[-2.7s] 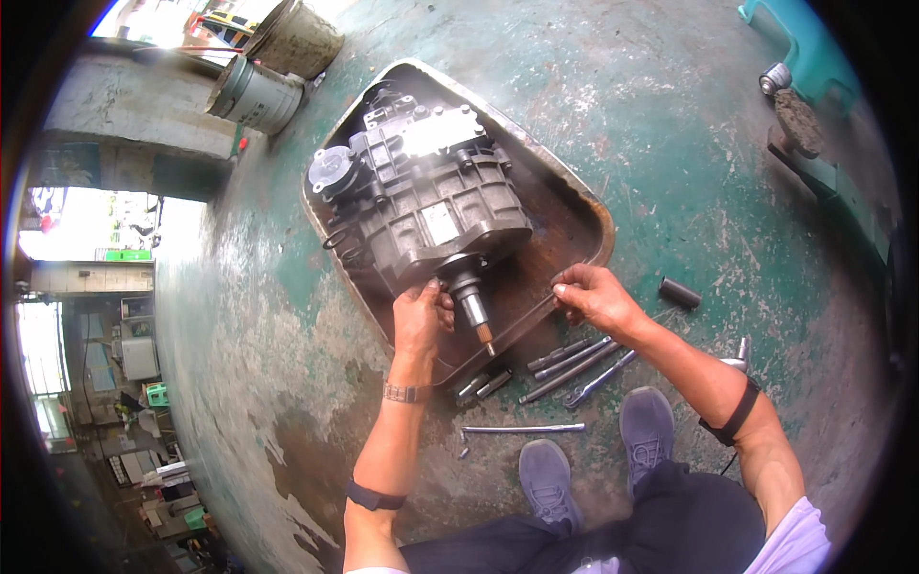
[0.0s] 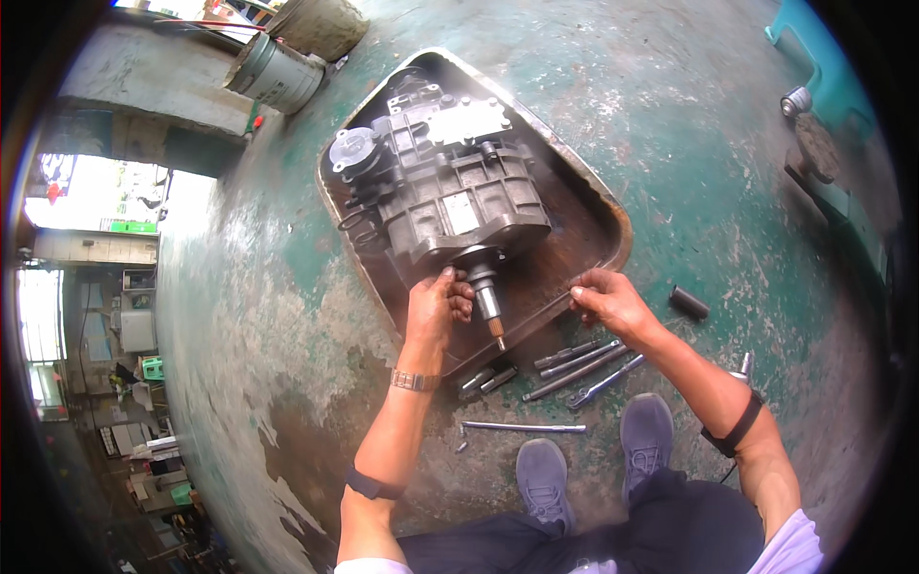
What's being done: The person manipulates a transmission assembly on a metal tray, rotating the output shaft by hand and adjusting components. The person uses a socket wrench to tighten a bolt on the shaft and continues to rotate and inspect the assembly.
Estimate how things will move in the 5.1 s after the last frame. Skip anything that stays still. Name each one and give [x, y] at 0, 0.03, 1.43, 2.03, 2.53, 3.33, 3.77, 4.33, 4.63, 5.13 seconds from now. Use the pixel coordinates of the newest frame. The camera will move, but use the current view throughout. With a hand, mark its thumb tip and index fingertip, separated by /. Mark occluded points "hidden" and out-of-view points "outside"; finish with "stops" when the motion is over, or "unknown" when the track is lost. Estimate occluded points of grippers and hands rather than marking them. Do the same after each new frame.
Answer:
small silver bolt: [462, 429] [462, 429] [462, 429] [462, 429] [462, 427] [472, 360] [450, 290] hidden hidden hidden
left hand: [453, 266]/[457, 280] [454, 266]/[458, 280] [455, 262]/[452, 275] [454, 367]/[450, 369] [472, 433]/[457, 432] [484, 369]/[479, 372] [455, 290]/[454, 292] [460, 285]/[464, 277] [456, 285]/[461, 276] [456, 288]/[458, 292]
right hand: [575, 289]/[573, 292] [575, 290]/[573, 292] [577, 290]/[575, 290] [585, 286]/[584, 288] [579, 297]/[579, 298] [539, 327]/[539, 318] [548, 264]/[549, 255] [552, 255]/[558, 252] stops

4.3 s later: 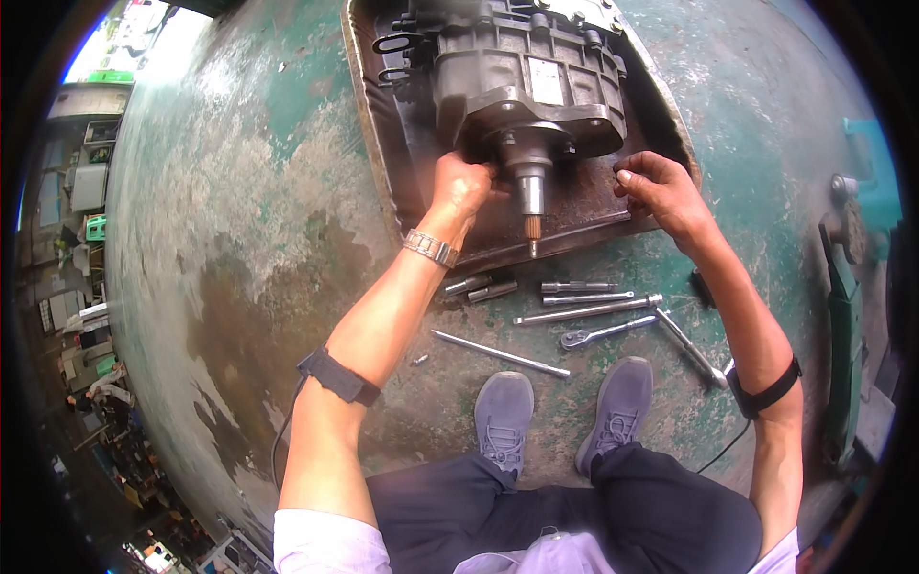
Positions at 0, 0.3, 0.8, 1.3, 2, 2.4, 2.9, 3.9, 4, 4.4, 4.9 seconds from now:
left hand: [492, 167]/[497, 161] [487, 166]/[493, 159] [483, 170]/[484, 175] [484, 172]/[489, 176] [505, 156]/[507, 169] [496, 163]/[491, 164] [507, 153]/[506, 168] [496, 150]/[493, 158] [499, 152]/[495, 161] [501, 156]/[497, 167] [500, 154]/[497, 169]

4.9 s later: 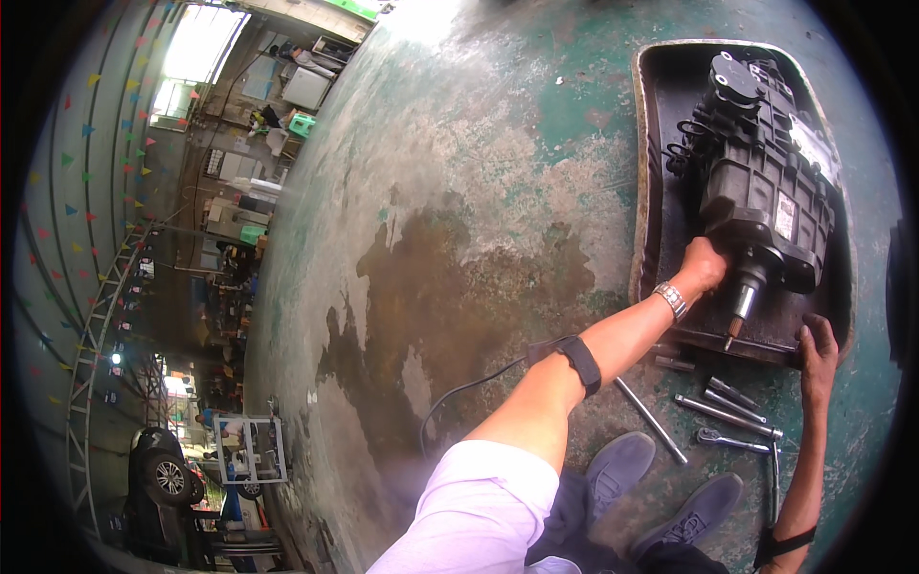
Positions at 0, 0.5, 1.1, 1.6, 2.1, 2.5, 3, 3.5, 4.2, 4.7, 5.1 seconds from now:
left hand: [727, 253]/[719, 265] [729, 254]/[723, 263] [726, 258]/[717, 268] [722, 255]/[719, 269] [720, 254]/[704, 263] [700, 295]/[700, 292] [680, 305]/[687, 294] [693, 393]/[697, 377] [698, 496]/[701, 486] [697, 504]/[715, 497] [738, 460]/[740, 451]
right hand: [804, 328]/[804, 319] [804, 329]/[804, 320] [801, 328]/[801, 320] [800, 329]/[800, 322] [801, 328]/[801, 319] [802, 327]/[803, 317] [803, 327]/[804, 317] [804, 329]/[805, 318] [678, 394]/[685, 384] [670, 400]/[675, 387] [690, 373]/[696, 360]

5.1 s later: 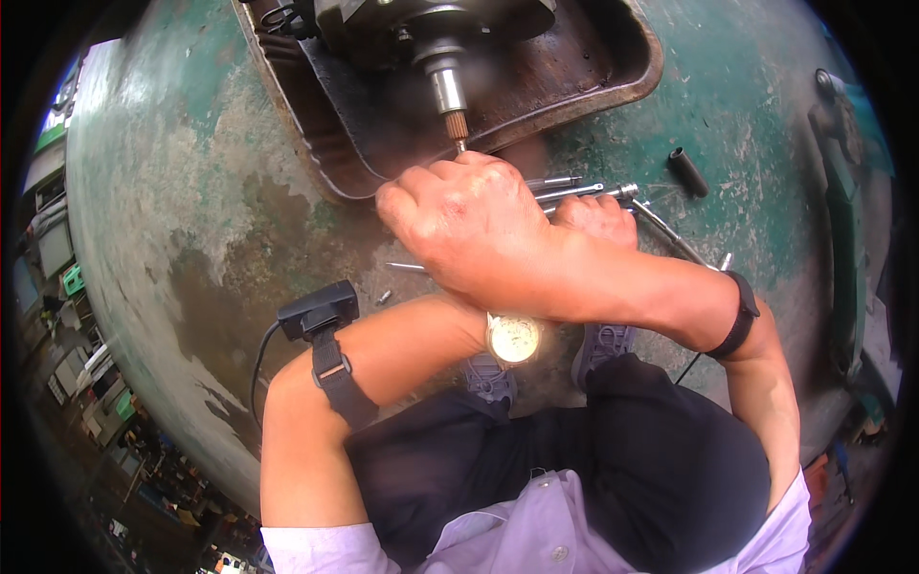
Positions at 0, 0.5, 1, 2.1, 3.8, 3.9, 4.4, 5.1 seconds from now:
small silver bolt: hidden hidden hidden hidden [465, 152] [477, 130] [500, 66] hidden
left hand: [602, 252]/[595, 241] [598, 229]/[587, 223] [625, 243]/[630, 211] [564, 239]/[570, 218] [469, 160]/[457, 159] [487, 132]/[473, 133] [432, 69]/[428, 74] [441, 90]/[442, 84]
right hand: [428, 228]/[419, 211] [436, 212]/[433, 194] [444, 142]/[448, 123] [550, 60]/[559, 44] [482, 164]/[486, 143] [496, 146]/[501, 126] [521, 86]/[515, 71] [491, 80]/[491, 83]

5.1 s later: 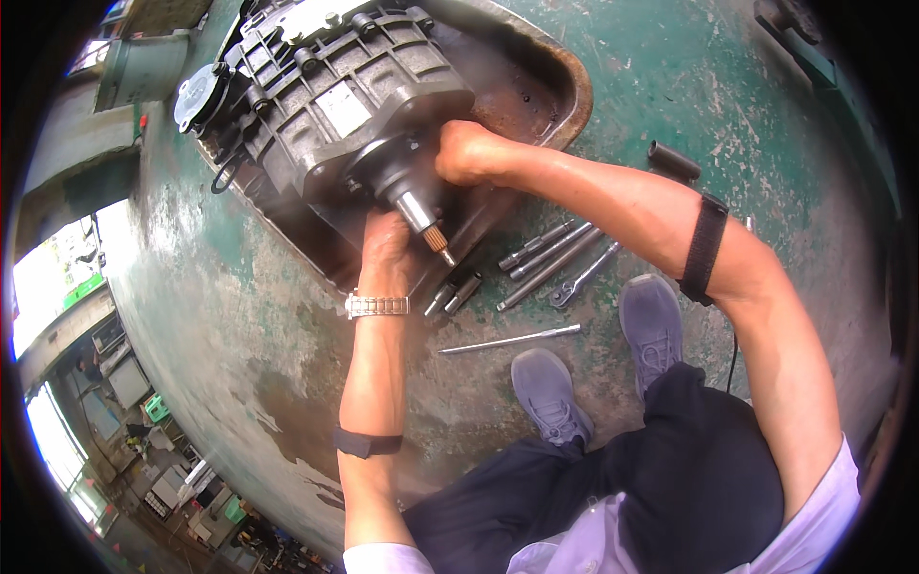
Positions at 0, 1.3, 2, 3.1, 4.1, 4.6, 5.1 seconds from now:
left hand: [418, 194]/[418, 185] [422, 179]/[420, 173] [423, 181]/[421, 177] [407, 176]/[408, 172] [405, 177]/[410, 173] [407, 179]/[409, 174] [411, 184]/[410, 176]
right hand: [452, 169]/[457, 168] [432, 167]/[431, 173] [435, 168]/[434, 171] [438, 175]/[443, 177] [435, 172]/[438, 172] stops

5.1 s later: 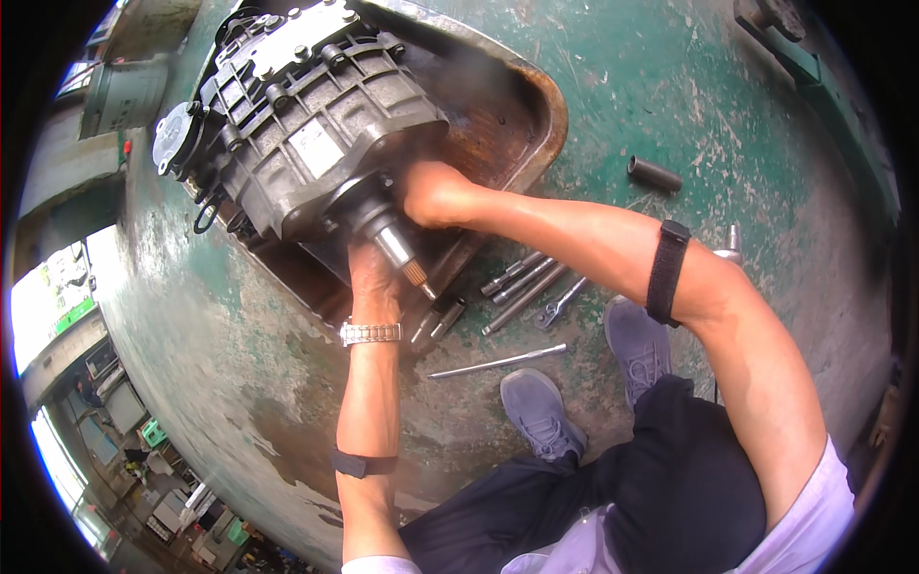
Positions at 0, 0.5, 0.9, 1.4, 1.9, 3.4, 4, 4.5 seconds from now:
left hand: [391, 213]/[389, 205] [395, 218]/[392, 209] [395, 222]/[393, 211] [395, 223]/[391, 210] [395, 223]/[393, 212] [392, 225]/[392, 218] [364, 244]/[358, 227] [345, 234]/[350, 216]

